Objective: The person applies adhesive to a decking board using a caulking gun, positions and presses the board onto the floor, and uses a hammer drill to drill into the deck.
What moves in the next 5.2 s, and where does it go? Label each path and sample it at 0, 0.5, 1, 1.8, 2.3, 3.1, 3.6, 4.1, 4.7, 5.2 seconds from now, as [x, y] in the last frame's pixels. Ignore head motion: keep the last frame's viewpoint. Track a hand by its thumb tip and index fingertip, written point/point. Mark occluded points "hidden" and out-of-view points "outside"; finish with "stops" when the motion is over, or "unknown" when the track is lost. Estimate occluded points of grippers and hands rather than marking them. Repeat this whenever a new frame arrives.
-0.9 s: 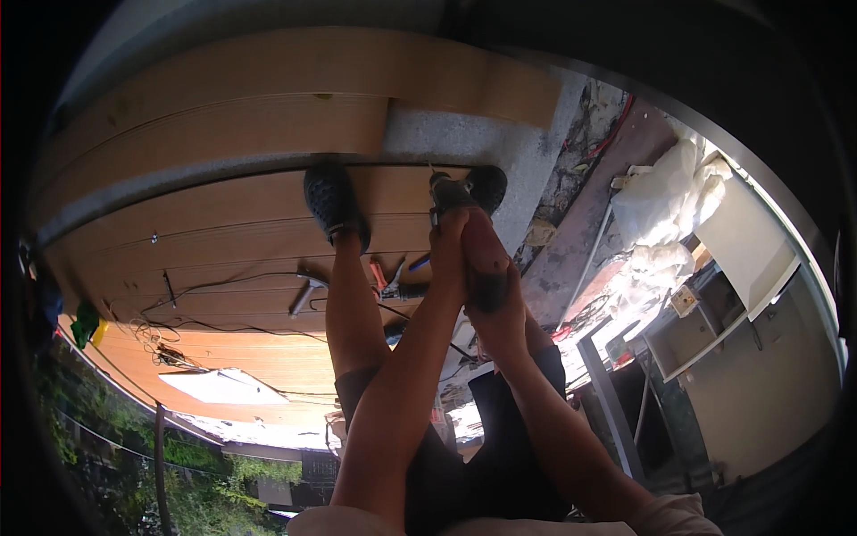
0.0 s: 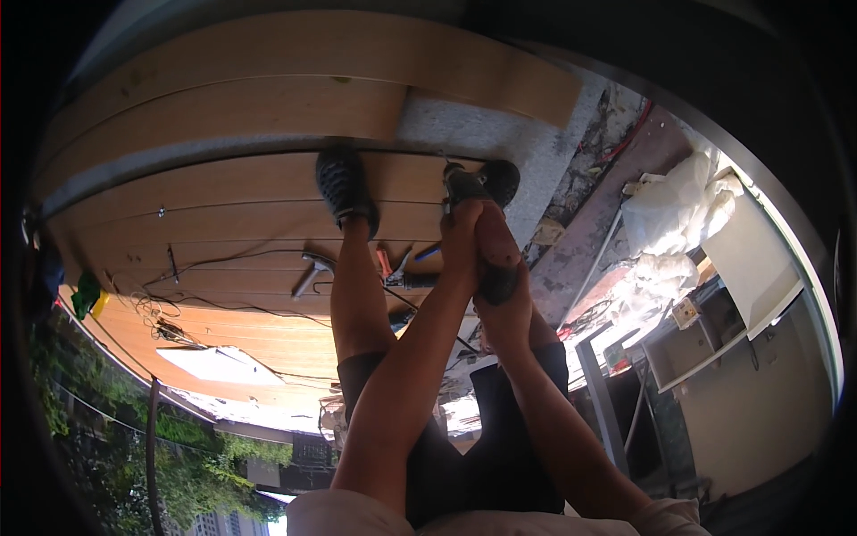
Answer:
red and grey hammer drill: [485, 233] [479, 225] [484, 223] [487, 219] [477, 215] [485, 208] [478, 208] [495, 204] [513, 236] [502, 304]
left hand: [470, 204]/[483, 208] [469, 202]/[475, 203] [474, 198]/[474, 201] [471, 196]/[476, 200] [468, 191]/[462, 193] [482, 184]/[468, 188] [473, 184]/[461, 184] [488, 182]/[476, 183] [503, 212]/[482, 216] [501, 293]/[486, 267]
right hand: [475, 289]/[513, 253] [472, 286]/[511, 248] [476, 281]/[511, 247] [472, 276]/[502, 245] [462, 270]/[501, 238] [466, 261]/[508, 226] [461, 261]/[506, 223] [469, 255]/[515, 223] [489, 295]/[536, 259] [479, 385]/[511, 348]

